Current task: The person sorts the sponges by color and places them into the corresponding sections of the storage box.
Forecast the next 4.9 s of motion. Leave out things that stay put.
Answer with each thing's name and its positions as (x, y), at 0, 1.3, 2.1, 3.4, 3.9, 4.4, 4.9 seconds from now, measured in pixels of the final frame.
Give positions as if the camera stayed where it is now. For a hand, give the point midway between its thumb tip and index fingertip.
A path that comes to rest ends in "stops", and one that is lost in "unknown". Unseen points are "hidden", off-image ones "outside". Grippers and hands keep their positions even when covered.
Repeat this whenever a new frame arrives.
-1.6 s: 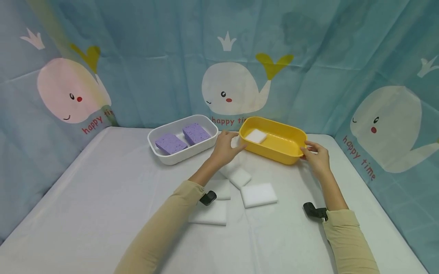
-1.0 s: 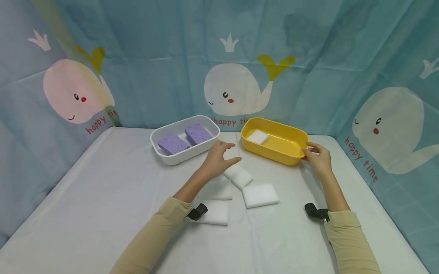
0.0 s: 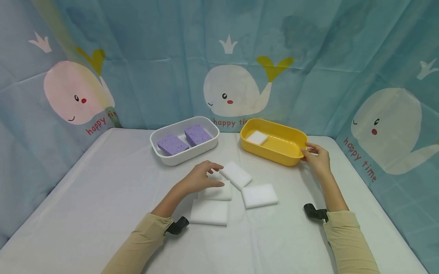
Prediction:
white rectangular sponge: (216, 192) (216, 190) (215, 180) (233, 166) (247, 159) (260, 152) (273, 145)
left hand: (218, 177) (217, 191) (215, 180) (232, 165) (245, 158) (258, 151) (270, 145)

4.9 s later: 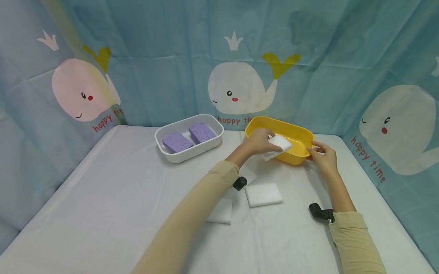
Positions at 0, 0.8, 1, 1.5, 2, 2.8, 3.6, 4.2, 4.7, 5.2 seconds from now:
white rectangular sponge: (279, 144) (288, 133) (291, 131) (294, 130) (289, 146) stops
left hand: (275, 143) (286, 139) (288, 137) (290, 132) (288, 135) (278, 136) (259, 142) (241, 151) (227, 165) (225, 184)

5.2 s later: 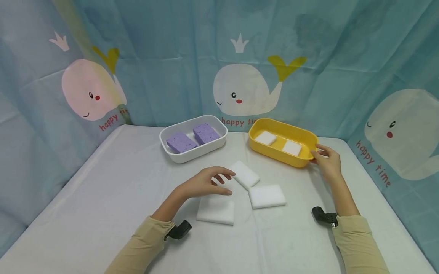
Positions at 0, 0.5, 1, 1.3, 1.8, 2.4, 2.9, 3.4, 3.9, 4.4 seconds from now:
white rectangular sponge: (215, 211) (215, 211) (217, 212) (217, 212) (217, 207) (215, 199) (215, 196) (219, 189) (230, 173) (241, 164)
left hand: (228, 185) (225, 204) (222, 214) (222, 214) (221, 209) (219, 198) (218, 195) (221, 187) (230, 171) (240, 161)

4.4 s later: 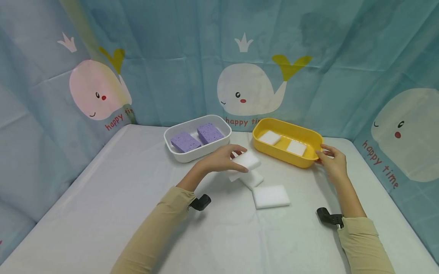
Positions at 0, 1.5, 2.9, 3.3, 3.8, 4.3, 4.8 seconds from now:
white rectangular sponge: (244, 164) (266, 139) (278, 127) (276, 125) (272, 137) stops
left hand: (243, 161) (264, 139) (275, 129) (275, 127) (271, 127) (267, 129) (262, 134)

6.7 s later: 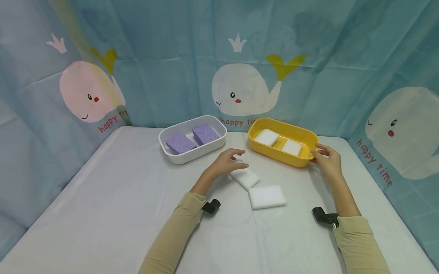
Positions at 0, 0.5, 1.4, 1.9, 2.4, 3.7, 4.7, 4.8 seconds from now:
white rectangular sponge: (244, 175) (244, 176) (242, 176) (240, 176) (237, 171) (241, 165) (254, 157) (255, 154)
left hand: (242, 159) (241, 170) (234, 172) (231, 172) (227, 168) (232, 164) (244, 161) (245, 158)

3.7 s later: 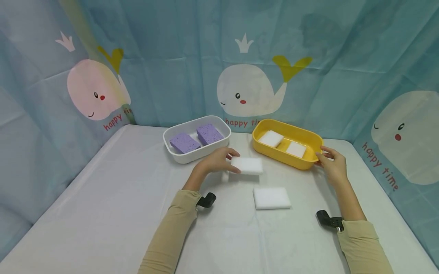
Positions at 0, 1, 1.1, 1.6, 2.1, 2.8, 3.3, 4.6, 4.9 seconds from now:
white rectangular sponge: (246, 165) (259, 158) (260, 155) (270, 147) (283, 143) (292, 140) (298, 139) (295, 147) (295, 147)
left hand: (236, 165) (248, 162) (249, 159) (259, 150) (274, 147) (284, 146) (292, 147) (290, 143) (286, 145)

